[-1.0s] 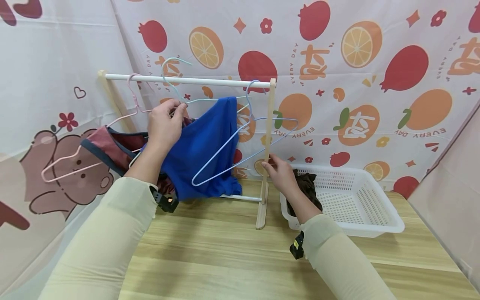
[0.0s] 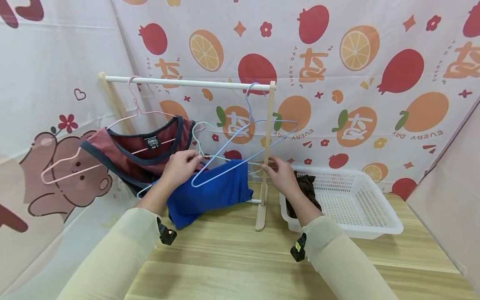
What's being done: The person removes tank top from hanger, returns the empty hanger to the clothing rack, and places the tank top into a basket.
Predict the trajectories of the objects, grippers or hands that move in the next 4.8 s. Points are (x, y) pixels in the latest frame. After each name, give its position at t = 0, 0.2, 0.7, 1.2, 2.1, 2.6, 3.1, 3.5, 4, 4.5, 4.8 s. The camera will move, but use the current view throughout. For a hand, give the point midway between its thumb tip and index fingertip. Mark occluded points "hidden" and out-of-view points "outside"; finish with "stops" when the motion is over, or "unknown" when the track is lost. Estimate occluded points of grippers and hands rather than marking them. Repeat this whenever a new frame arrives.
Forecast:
blue tank top: (209, 192) (207, 194) (204, 192) (209, 197) (219, 193) (225, 190) (224, 191) (220, 194) (216, 197) stops
mint green hanger: (201, 170) (200, 173) (195, 173) (205, 179) (206, 178) (206, 178) (208, 176) (206, 178) (203, 177) (217, 170) (220, 166)
left hand: (188, 157) (186, 161) (180, 161) (195, 166) (197, 167) (192, 168) (188, 164) (186, 169) (177, 168) (191, 160) (199, 158)
right hand: (251, 161) (253, 166) (246, 176) (230, 179) (245, 170) (258, 165) (262, 169) (250, 177) (241, 180) (226, 179) (215, 179)

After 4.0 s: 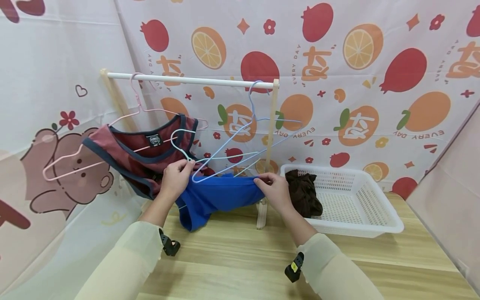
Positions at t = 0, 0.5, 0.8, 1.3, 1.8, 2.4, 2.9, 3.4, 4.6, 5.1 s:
blue tank top: (217, 195) (217, 196) (214, 196) (214, 202) (216, 203) (216, 205) (219, 203) stops
mint green hanger: (205, 176) (219, 169) (222, 165) (228, 165) (231, 165) (229, 164) (227, 154) (221, 149) (212, 126) (216, 135)
left hand: (179, 166) (193, 158) (201, 157) (209, 158) (211, 157) (206, 155) (201, 146) (193, 140) (196, 112) (200, 121)
right hand: (243, 178) (228, 178) (217, 178) (205, 182) (204, 185) (199, 198) (199, 218) (210, 217) (221, 204) (222, 203)

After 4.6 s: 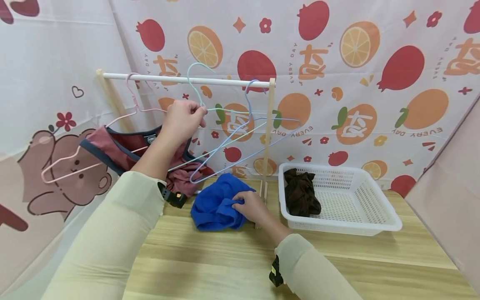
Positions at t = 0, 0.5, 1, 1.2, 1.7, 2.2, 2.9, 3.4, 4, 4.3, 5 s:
blue tank top: (220, 205) (220, 204) (221, 207) (221, 207) (227, 202) (230, 197) (231, 191) (235, 192) (234, 192) (236, 192) (240, 190)
mint green hanger: (209, 127) (213, 135) stops
left hand: (192, 113) (197, 122) (172, 117) (150, 134) (199, 214) (224, 207) (230, 196) (212, 181) (216, 173) (224, 176) (229, 175)
right hand: (219, 204) (220, 204) (226, 198) (228, 194) (230, 191) (233, 185) (231, 178) (236, 190) (230, 183) (220, 188) (228, 184)

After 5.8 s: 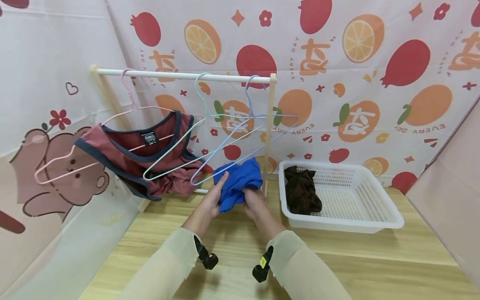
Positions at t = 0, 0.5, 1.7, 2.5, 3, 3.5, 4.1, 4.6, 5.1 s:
blue tank top: (239, 182) (240, 188) (309, 184) (328, 192) (325, 193) (326, 191) (323, 196) (330, 196) (330, 196)
left hand: (217, 176) (227, 181) (295, 180) (309, 199) (309, 202) (309, 203) (298, 193) (246, 196) (191, 195)
right hand: (226, 185) (227, 189) (293, 176) (318, 177) (317, 186) (312, 194) (307, 171) (257, 153) (249, 153)

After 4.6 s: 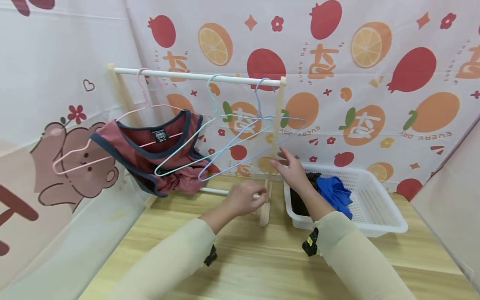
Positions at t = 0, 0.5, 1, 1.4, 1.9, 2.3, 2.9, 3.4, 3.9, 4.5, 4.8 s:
red tank top with navy trim: (153, 154) (153, 154) (153, 154) (153, 154) (153, 154) (153, 154) (155, 160) (159, 149) (172, 174) (186, 188) (190, 189)
pink hanger: (145, 125) (145, 125) (145, 125) (145, 125) (147, 124) (149, 124) (147, 127) (145, 114) (160, 152) (181, 178) (187, 179)
left hand: (252, 195) (198, 192) (156, 166) (137, 142) (125, 104) (131, 106) (128, 109) (126, 96) (145, 136) (165, 169) (172, 172)
right hand: (264, 153) (256, 153) (255, 155) (255, 155) (255, 157) (255, 157) (255, 158) (255, 157) (256, 155) (262, 168) (249, 183)

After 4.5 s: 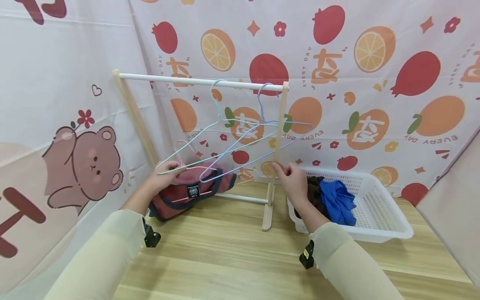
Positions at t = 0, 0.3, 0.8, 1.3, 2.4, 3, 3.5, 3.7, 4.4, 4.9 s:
red tank top with navy trim: (189, 191) (193, 191) (204, 196) (210, 195) (217, 192) (217, 191) (213, 195) (213, 194) (211, 195) (213, 191)
pink hanger: (185, 180) (190, 182) (202, 187) (206, 187) (201, 185) (200, 184) (203, 187) (205, 186) (219, 182) (224, 182)
left hand: (169, 172) (175, 174) (188, 183) (188, 181) (182, 174) (182, 172) (183, 175) (185, 175) (201, 175) (206, 174)
right hand: (265, 171) (252, 186) (225, 191) (235, 193) (256, 180) (256, 185) (244, 190) (237, 193) (205, 200) (199, 203)

